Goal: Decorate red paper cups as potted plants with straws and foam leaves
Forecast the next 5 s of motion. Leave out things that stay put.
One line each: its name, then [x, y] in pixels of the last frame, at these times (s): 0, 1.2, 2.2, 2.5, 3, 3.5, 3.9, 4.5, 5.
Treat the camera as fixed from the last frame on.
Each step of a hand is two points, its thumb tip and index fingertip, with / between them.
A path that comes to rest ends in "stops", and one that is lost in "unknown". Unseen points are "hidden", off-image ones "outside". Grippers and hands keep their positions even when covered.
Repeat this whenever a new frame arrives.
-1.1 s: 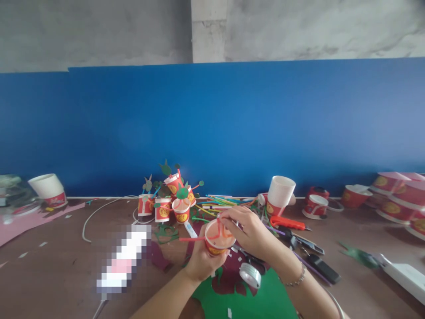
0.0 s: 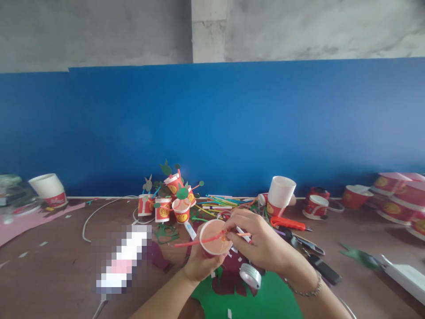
red paper cup with pink and orange straws: [215, 239] [210, 229] [210, 232] [212, 235] [219, 236] [218, 234] [207, 226] [222, 239] [218, 233]
left hand: [226, 252]/[217, 229] [222, 242]/[214, 228] [227, 238]/[227, 227] [227, 242]/[221, 227] [232, 252]/[223, 224] [230, 249]/[220, 228] [217, 229]/[210, 223] [230, 253]/[223, 222] [226, 244]/[220, 222]
right hand: [230, 232]/[223, 235] [234, 225]/[223, 231] [209, 232]/[204, 238] [215, 227]/[205, 219] [223, 218]/[221, 225] [226, 211]/[219, 208] [235, 205]/[229, 203] [227, 224]/[224, 229] [228, 214]/[223, 209]

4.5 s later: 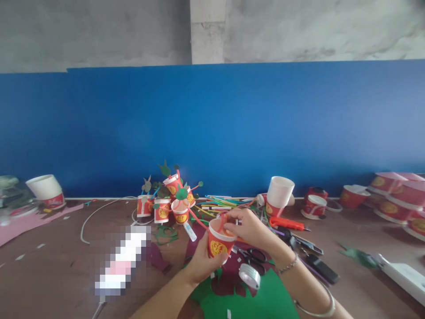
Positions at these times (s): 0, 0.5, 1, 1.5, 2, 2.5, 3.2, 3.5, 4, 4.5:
red paper cup with pink and orange straws: [221, 239] [217, 234] [210, 225] stops
white tape roll: [250, 276] [250, 276] [250, 276] [250, 276] [250, 276] [251, 268] [250, 255] [253, 250] [254, 247] [247, 243]
green foam sheet: [244, 300] [244, 300] [244, 300] [244, 300] [244, 300] [245, 300] [253, 297] [246, 300] [248, 288] [243, 266]
left hand: [229, 253]/[222, 222] [225, 244]/[219, 222] [219, 233]/[214, 220] [198, 228]/[203, 232] [216, 243]/[220, 246] [234, 279]/[240, 249] outside/[266, 294] [234, 274]/[234, 251] outside [231, 282]/[238, 260]
right hand: [226, 224]/[223, 230] [227, 214]/[222, 209] [220, 225]/[214, 222] [218, 222]/[215, 226] [232, 227]/[236, 238] [251, 258]/[245, 263] [251, 245]/[242, 248] [253, 241]/[246, 241] [254, 236]/[248, 237] [249, 236]/[243, 239]

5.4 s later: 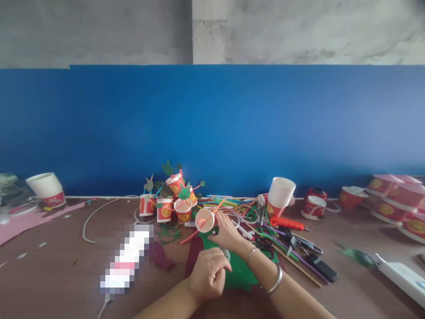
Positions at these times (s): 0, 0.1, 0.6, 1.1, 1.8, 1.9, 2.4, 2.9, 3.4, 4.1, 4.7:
red paper cup with pink and orange straws: [205, 221] [204, 221] [180, 229] stops
white marker pen: [245, 233] [245, 233] [245, 233] hidden hidden hidden hidden [239, 221] [227, 236] [219, 241] [220, 236]
red marker cap: hidden hidden hidden hidden hidden hidden hidden [235, 215] [218, 234] [209, 240] [214, 238]
left hand: [223, 267]/[231, 277] [222, 265]/[230, 275] [242, 301]/[239, 304] [236, 282]/[249, 274] [232, 275]/[245, 266] [234, 274]/[246, 268] [230, 269]/[244, 270] [207, 239]/[211, 233] [221, 240]/[220, 236] [212, 239]/[213, 246] [210, 235]/[213, 243]
right hand: [213, 236]/[209, 211] [210, 230]/[208, 212] [179, 246]/[182, 226] [236, 219]/[232, 224] [250, 227]/[245, 223] [250, 223]/[246, 220] [236, 221]/[232, 220] [237, 218]/[232, 215] [221, 238]/[215, 232] [216, 246]/[214, 248] [221, 242]/[218, 241]

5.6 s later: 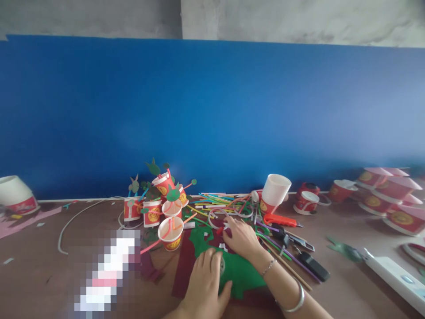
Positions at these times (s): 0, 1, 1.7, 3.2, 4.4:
white tape roll: [220, 264] [232, 286] hidden [199, 262] [198, 261]
green foam sheet: [234, 269] [221, 265] [230, 282] [235, 291] [235, 291]
white marker pen: [228, 229] [215, 236] [221, 240] stops
left hand: [224, 281]/[224, 256] [231, 299]/[231, 279] [235, 302]/[241, 296] [196, 279]/[195, 247] [196, 272]/[196, 248]
right hand: [226, 231]/[224, 221] [217, 243]/[210, 245] [209, 230]/[208, 229] [213, 225]/[211, 228] [216, 226]/[211, 217]

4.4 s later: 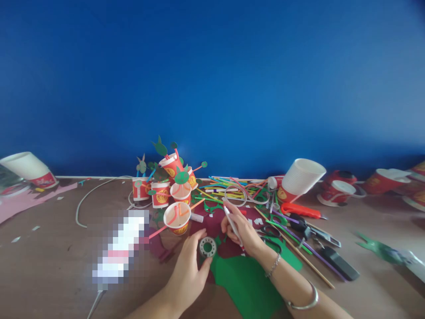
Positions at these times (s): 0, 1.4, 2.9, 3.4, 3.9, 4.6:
white tape roll: [208, 248] [208, 248] [208, 264] [209, 256] [208, 248] [208, 249]
white marker pen: [233, 227] [235, 232] [232, 236] [231, 234] [231, 236] [232, 239]
left hand: [205, 256]/[206, 233] [205, 256]/[205, 234] [202, 251]/[204, 248] [202, 258]/[204, 240] [204, 259]/[205, 234] [207, 258]/[206, 233]
right hand: [228, 213]/[222, 202] [225, 215]/[219, 213] [227, 224]/[217, 223] [226, 223]/[217, 222] [222, 219]/[216, 220] [221, 222]/[215, 220]

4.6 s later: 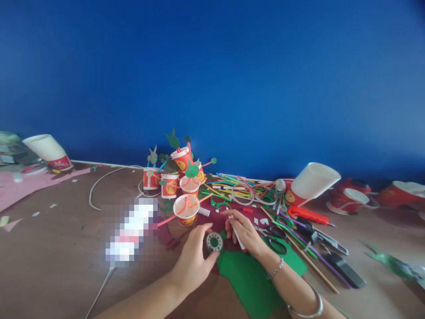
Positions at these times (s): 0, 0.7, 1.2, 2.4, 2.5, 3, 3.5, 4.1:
white marker pen: [238, 235] [238, 235] [238, 234] [237, 235] [238, 235] [237, 234] [237, 234] [234, 225]

